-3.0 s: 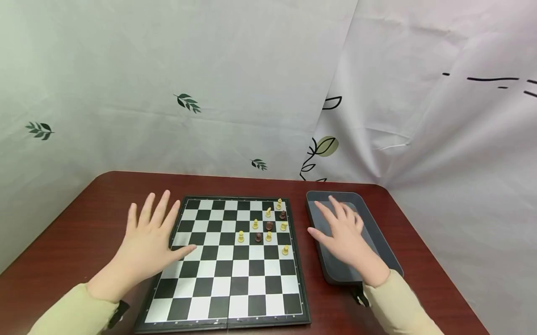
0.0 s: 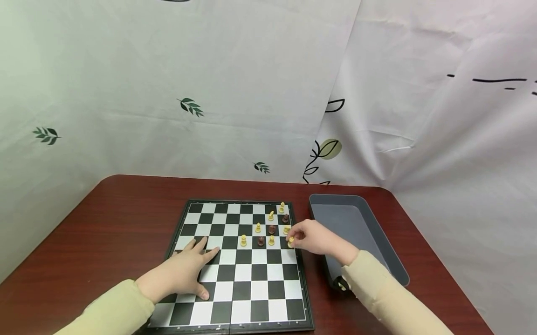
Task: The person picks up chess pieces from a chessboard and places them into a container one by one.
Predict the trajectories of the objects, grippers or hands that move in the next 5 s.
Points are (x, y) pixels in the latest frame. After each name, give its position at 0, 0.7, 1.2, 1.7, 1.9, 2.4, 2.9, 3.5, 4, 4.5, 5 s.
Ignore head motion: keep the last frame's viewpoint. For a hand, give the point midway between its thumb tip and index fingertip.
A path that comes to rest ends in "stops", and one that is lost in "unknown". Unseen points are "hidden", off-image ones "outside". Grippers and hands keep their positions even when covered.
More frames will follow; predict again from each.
small cream chess pawn: (291, 243) (309, 217) (322, 206) (323, 205) (323, 205) (323, 209) (322, 214) stops
right hand: (286, 247) (305, 219) (318, 206) (319, 205) (319, 205) (319, 210) (318, 215) (317, 218) (318, 218) (322, 216) (319, 212)

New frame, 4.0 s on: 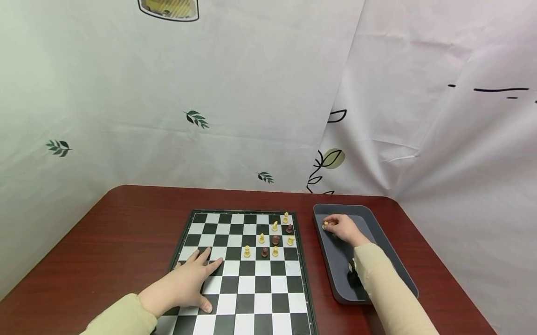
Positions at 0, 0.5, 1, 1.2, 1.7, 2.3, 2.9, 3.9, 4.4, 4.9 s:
right hand: (322, 227) (326, 226) (323, 221) (321, 219) (312, 215) (298, 214) (284, 227) (288, 243) stops

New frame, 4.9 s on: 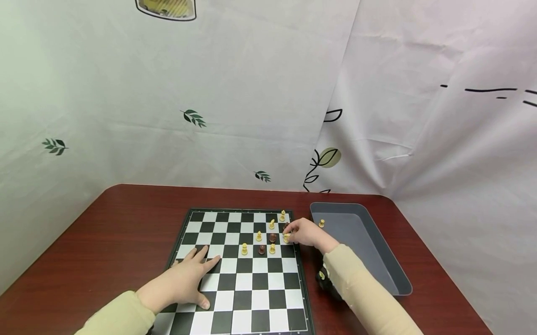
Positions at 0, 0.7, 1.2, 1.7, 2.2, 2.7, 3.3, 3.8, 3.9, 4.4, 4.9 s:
cream chess piece: (286, 237) (286, 237) (287, 237) (287, 231) (295, 224) (314, 216) (326, 215) (330, 222) stops
right hand: (282, 241) (283, 241) (283, 238) (283, 233) (292, 225) (311, 216) (325, 216) (329, 223) stops

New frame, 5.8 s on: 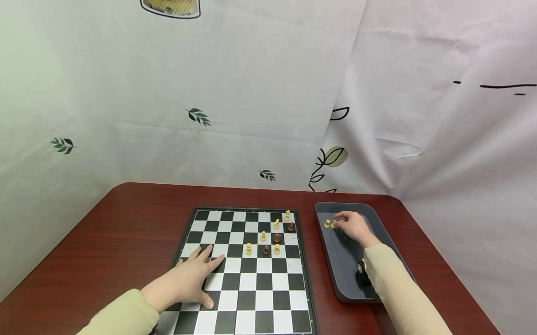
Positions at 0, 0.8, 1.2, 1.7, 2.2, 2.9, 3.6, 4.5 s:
right hand: (333, 224) (330, 220) (323, 216) (307, 214) (294, 216) (288, 225) (287, 229) (288, 229)

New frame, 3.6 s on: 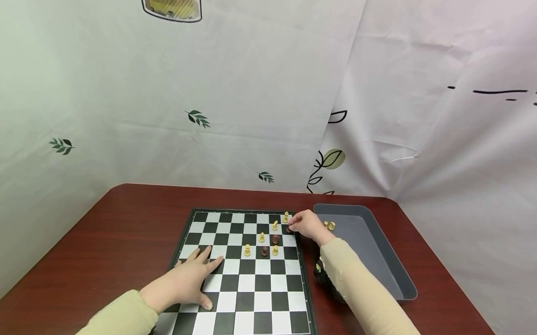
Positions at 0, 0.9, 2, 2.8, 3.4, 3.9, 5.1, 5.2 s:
dark brown chess pawn: (289, 229) (290, 229) (291, 220) (304, 216) (323, 216) (335, 219) (338, 227) (338, 228)
right hand: (286, 230) (286, 230) (289, 221) (303, 214) (323, 214) (336, 218) (340, 227) (340, 228)

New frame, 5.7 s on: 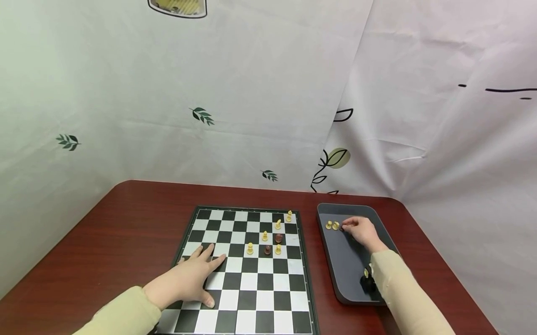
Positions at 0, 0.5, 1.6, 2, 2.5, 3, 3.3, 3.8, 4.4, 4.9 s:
right hand: (343, 229) (342, 230) (341, 224) (337, 221) (334, 213) (326, 207) (319, 206) (303, 204) (293, 209) (287, 214)

